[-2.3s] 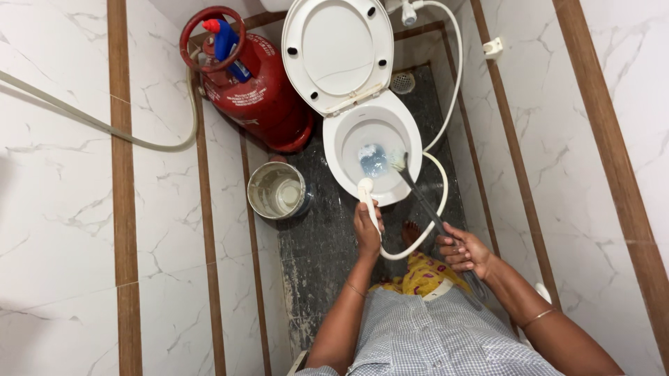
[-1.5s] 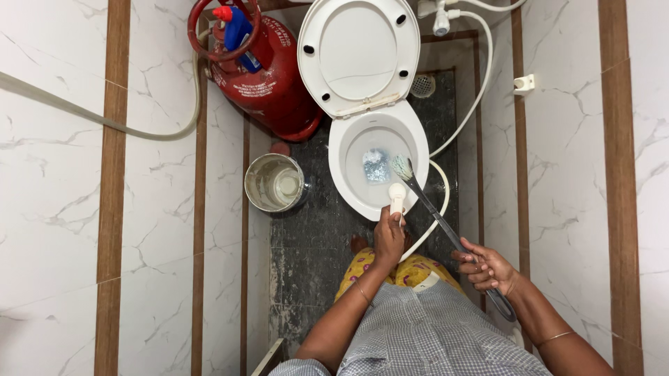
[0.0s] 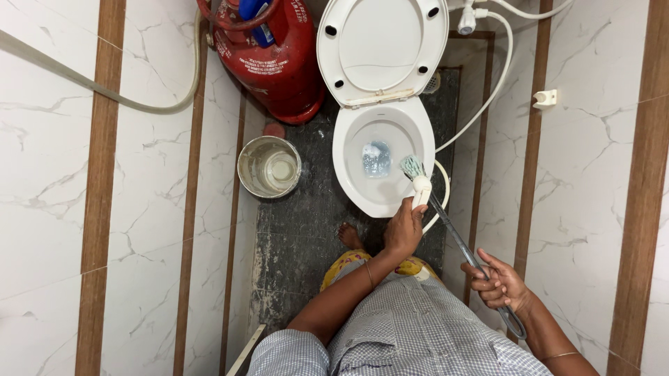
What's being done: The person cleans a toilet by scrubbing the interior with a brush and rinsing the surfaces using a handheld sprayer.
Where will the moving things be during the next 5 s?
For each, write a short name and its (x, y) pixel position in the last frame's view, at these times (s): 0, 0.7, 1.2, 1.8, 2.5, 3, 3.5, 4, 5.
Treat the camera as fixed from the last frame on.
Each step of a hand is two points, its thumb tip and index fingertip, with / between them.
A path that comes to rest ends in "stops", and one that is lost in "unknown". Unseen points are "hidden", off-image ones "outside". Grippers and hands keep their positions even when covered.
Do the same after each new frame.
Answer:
white handheld bidet sprayer: (420, 195) (396, 192) (392, 190) (397, 191) (393, 191) (397, 198) (393, 193) (386, 190) (387, 190)
dark long-handled toilet brush: (455, 234) (447, 227) (446, 223) (446, 221) (447, 220) (448, 217) (448, 215) (448, 217) (442, 224)
left hand: (423, 206)/(414, 201) (392, 198)/(403, 202) (385, 194)/(400, 201) (389, 197)/(403, 204) (386, 195)/(401, 202) (390, 202)/(403, 208) (386, 198)/(400, 205) (379, 193)/(395, 200) (381, 192)/(394, 199)
right hand: (483, 248)/(483, 273) (468, 248)/(461, 260) (473, 246)/(475, 266) (474, 246)/(478, 265) (477, 245)/(480, 264) (477, 241)/(480, 260) (478, 240)/(480, 259) (478, 241)/(483, 261) (474, 249)/(480, 268)

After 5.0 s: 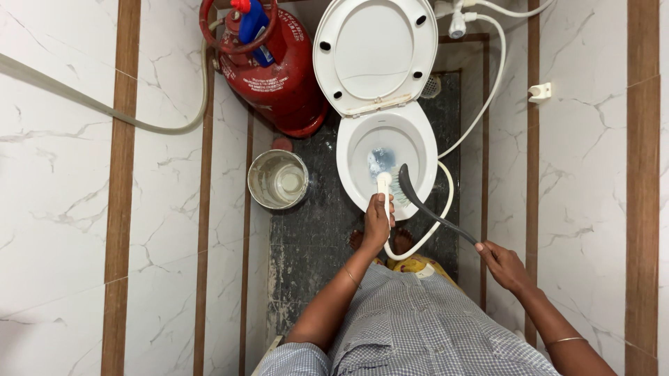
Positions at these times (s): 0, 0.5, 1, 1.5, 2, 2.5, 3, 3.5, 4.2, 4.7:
white handheld bidet sprayer: (385, 191) (381, 194) (383, 200) (396, 222) (389, 203) (392, 197) (374, 191) (373, 196) (377, 188) (380, 182)
dark long-handled toilet brush: (444, 222) (437, 223) (413, 193) (387, 164) (389, 170) (385, 168) (397, 171) (399, 174) (436, 199) (444, 203)
left hand: (379, 194)/(393, 200) (375, 198)/(390, 204) (377, 205)/(391, 211) (390, 228)/(400, 232) (384, 208)/(396, 215) (386, 202)/(398, 209) (368, 195)/(384, 201) (369, 201)/(385, 205) (373, 191)/(387, 198) (376, 184)/(390, 191)
right hand: (478, 245)/(486, 264) (470, 246)/(476, 265) (419, 203)/(419, 214) (386, 168)/(382, 172) (396, 184)/(398, 179) (398, 191)/(400, 186) (403, 186)/(406, 185) (412, 185)/(412, 184) (473, 230)/(468, 228) (484, 240)/(482, 238)

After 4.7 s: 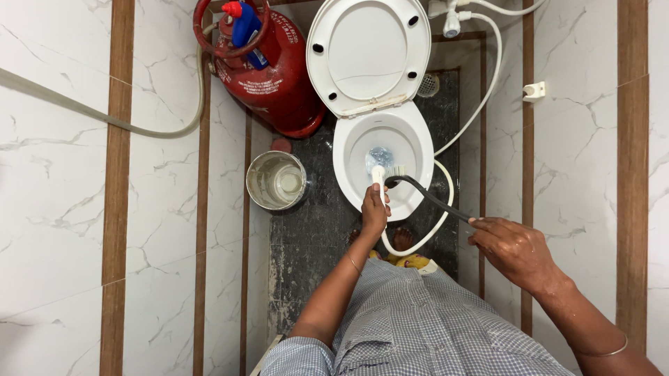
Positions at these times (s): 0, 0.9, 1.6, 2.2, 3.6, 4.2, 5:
white handheld bidet sprayer: (378, 183) (382, 181) (401, 167) (405, 187) (414, 202) (420, 172) (420, 180)
dark long-handled toilet brush: (440, 205) (447, 177) (435, 170) (467, 197) (486, 204) (481, 194) (473, 196)
left hand: (374, 185)/(388, 191) (377, 186)/(393, 187) (375, 176)/(410, 162) (369, 135)/(373, 142) (387, 176)/(384, 167) (384, 184)/(400, 165) (386, 144)/(396, 145)
right hand: (479, 242)/(476, 239) (468, 180)/(474, 155) (406, 187)/(408, 159) (415, 197)/(406, 179) (427, 209)/(417, 199) (427, 180)/(421, 174) (430, 188)/(423, 181)

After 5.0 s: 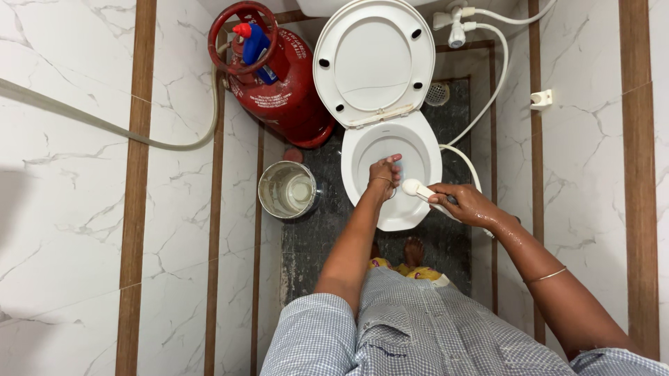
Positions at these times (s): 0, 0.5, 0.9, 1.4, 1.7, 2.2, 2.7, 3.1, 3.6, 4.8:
white handheld bidet sprayer: (422, 192) (417, 191) (413, 204) (427, 237) (439, 250) (409, 192) (430, 162) (456, 153) (474, 104) (514, 70)
dark long-handled toilet brush: (476, 209) (476, 205) (471, 209) (485, 224) (487, 232) (444, 196) (450, 182) (459, 187) (489, 191) (490, 249)
left hand: (391, 155)/(401, 156) (400, 147)/(402, 157) (391, 127)/(391, 151) (372, 180)/(374, 178) (370, 186)/(369, 181) (393, 176)/(395, 162) (387, 175)/(394, 147) (469, 168)/(456, 159) (492, 115)/(474, 104) (531, 87)/(513, 74)
right hand: (432, 201)/(426, 193) (430, 199)/(422, 188) (423, 214)/(415, 199) (447, 245)/(429, 226) (460, 251)/(440, 240) (422, 198)/(414, 192) (434, 172)/(432, 160) (460, 168)/(463, 151) (488, 193)/(487, 183) (490, 237)/(486, 236)

